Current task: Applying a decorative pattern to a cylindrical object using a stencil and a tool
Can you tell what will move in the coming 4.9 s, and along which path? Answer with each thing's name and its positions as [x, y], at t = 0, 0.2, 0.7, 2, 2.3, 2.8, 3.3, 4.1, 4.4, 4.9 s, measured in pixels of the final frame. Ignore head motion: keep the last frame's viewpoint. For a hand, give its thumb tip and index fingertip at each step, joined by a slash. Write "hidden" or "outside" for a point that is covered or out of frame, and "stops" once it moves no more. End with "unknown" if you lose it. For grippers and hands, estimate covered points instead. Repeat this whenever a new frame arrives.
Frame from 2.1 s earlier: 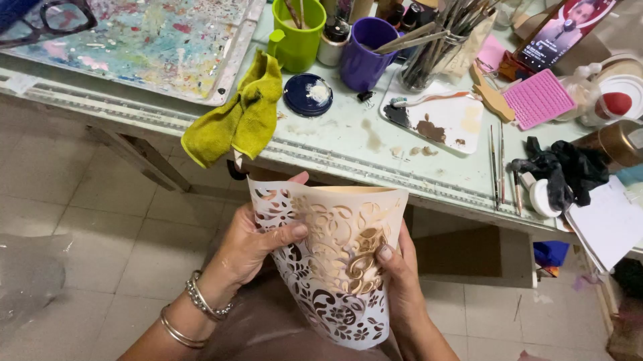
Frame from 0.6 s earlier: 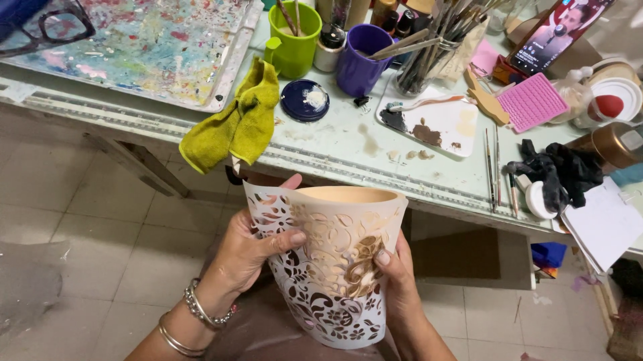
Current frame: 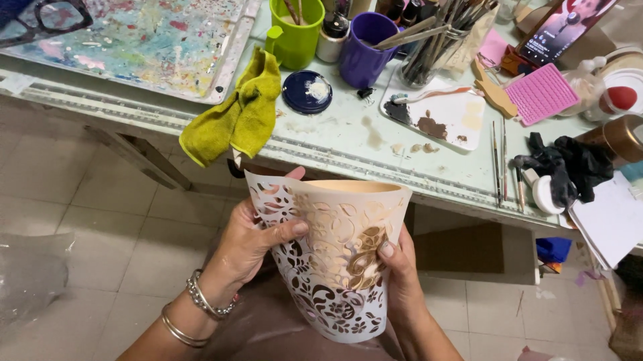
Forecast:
white floral stencil sheet: [327, 256] [328, 253] [327, 257] [326, 250] [326, 247] [333, 247] [350, 239] [343, 232] [333, 224] [287, 271]
peach cylindrical cup: [348, 233] [348, 231] [347, 234] [345, 232] [345, 231] [347, 229] [356, 219] [350, 216] [341, 212] [304, 255]
left hand: [305, 228]/[299, 175] [304, 226]/[300, 174] [301, 225]/[299, 176] [299, 220]/[302, 192] [300, 220]/[302, 193] [301, 210]/[272, 162] [311, 223]/[306, 195] [358, 276]/[304, 187] [344, 272]/[294, 179] [280, 298]/[285, 225]
right hand: [381, 250]/[372, 207] [382, 248]/[371, 209] [381, 247]/[372, 202] [377, 251]/[373, 210] [378, 249]/[372, 207] [376, 248]/[379, 204] [381, 246]/[388, 203] [362, 249]/[381, 209] [349, 266]/[378, 210] [363, 276]/[366, 268]

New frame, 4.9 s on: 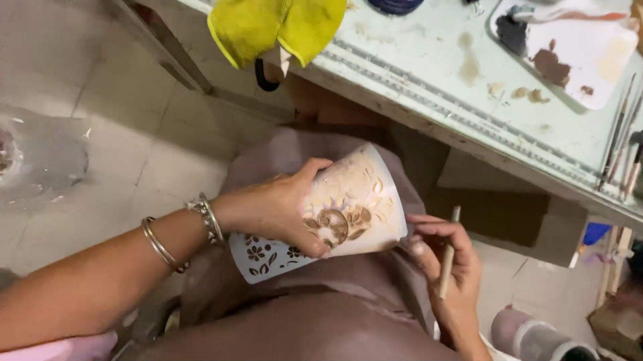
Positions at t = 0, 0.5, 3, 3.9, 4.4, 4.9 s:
white floral stencil sheet: [327, 219] [329, 211] [312, 186] [305, 182] [304, 183] [305, 178]
peach cylindrical cup: [352, 206] [353, 202] [338, 198] [334, 202] stops
wooden-handled stencil brush: [449, 253] [424, 237] [421, 204] [406, 240] stops
left hand: [320, 255]/[329, 163] [323, 246]/[331, 164] [267, 226]/[235, 172] [284, 220]/[245, 172] [282, 221]/[235, 172] [295, 218]/[239, 158]
right hand: [415, 242]/[420, 233] [392, 227]/[408, 232] [390, 217]/[401, 229] [380, 230]/[393, 238] stops

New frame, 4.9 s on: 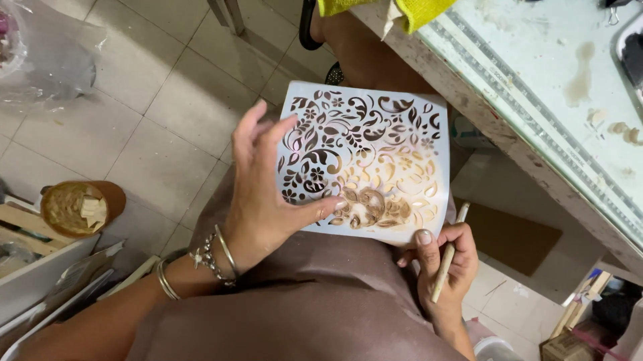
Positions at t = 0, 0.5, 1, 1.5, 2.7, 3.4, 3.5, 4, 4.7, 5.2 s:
white floral stencil sheet: [362, 162] [369, 168] [371, 169] [372, 167] [373, 168] [373, 174] stops
peach cylindrical cup: [387, 196] [396, 198] [398, 197] stops
left hand: [344, 205]/[297, 122] [361, 224]/[362, 214] [369, 229]/[380, 178] [365, 226]/[384, 179] [368, 221]/[387, 187] [386, 222]/[395, 197] [389, 222]/[392, 198] [386, 221]/[391, 195] [390, 221]/[396, 194] [392, 221]/[398, 194]

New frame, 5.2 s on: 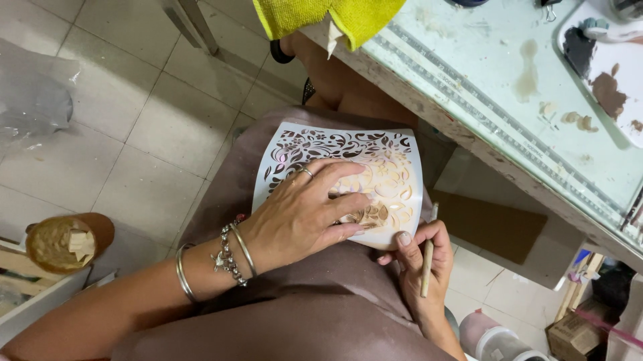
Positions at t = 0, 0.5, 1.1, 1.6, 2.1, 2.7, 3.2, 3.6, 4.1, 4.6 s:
white floral stencil sheet: [341, 183] [342, 183] [340, 181] [350, 175] [347, 171] [338, 163] [346, 161] [347, 169] [349, 179] [347, 177]
peach cylindrical cup: [371, 203] [372, 203] [367, 200] [369, 194] [367, 189] [358, 180] [366, 181] [368, 189] [371, 200] [372, 198]
wooden-handled stencil brush: [429, 251] [429, 252] [416, 244] [549, 234] [568, 132] stops
small blue paint bottle with black cap: hidden hidden hidden hidden hidden hidden outside [592, 216] outside outside
left hand: [361, 230]/[362, 203] [361, 229]/[372, 203] [362, 230]/[382, 211] [359, 208]/[373, 202] [364, 206]/[372, 199] [355, 194]/[345, 168] [366, 202]/[369, 196] unknown
right hand: [403, 237]/[413, 247] [406, 237]/[413, 246] [396, 231]/[400, 241] [555, 211]/[572, 210] outside outside outside outside outside outside

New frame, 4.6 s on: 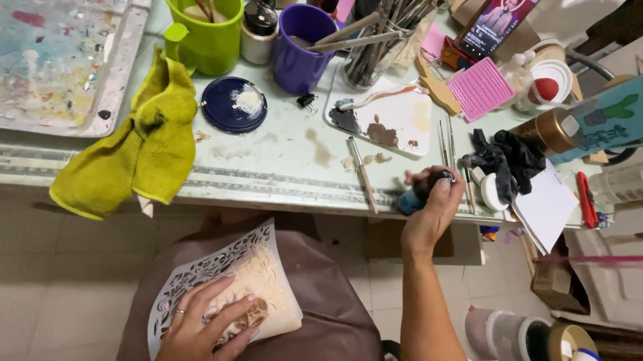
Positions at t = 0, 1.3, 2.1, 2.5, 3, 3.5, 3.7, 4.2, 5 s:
wooden-handled stencil brush: [363, 175] [363, 175] [363, 175] [363, 175] [363, 175] [363, 175] [363, 175] [363, 175] [379, 182]
small blue paint bottle with black cap: [422, 193] [439, 187] [447, 101] [419, 114] [439, 107] [461, 127] [463, 129] [457, 127] [469, 129]
right hand: [447, 183]/[436, 173] [465, 179]/[457, 149] [457, 89]/[438, 74] [426, 111]/[407, 97] [433, 111]/[431, 87] [445, 130]/[483, 103] [446, 128]/[487, 97] [444, 133]/[481, 102] [378, 165]/[366, 161]

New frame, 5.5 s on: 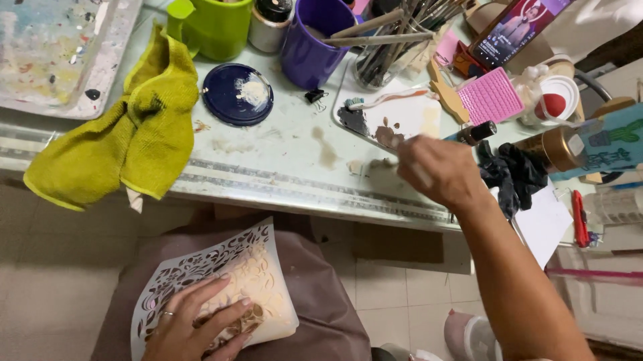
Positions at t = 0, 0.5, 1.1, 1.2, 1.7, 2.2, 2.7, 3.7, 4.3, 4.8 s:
wooden-handled stencil brush: [412, 155] [439, 112] [436, 114] [439, 115] [436, 115] [383, 256] [351, 330] [410, 191] [385, 261] [347, 330]
right hand: [405, 159]/[406, 154] [426, 113]/[422, 121] [424, 119]/[422, 120] [425, 120]/[423, 121] [427, 121]/[425, 120] [375, 251]/[378, 252] [320, 319]/[324, 306] [388, 189]/[390, 193] [352, 254]/[360, 255] [312, 320]/[313, 316]

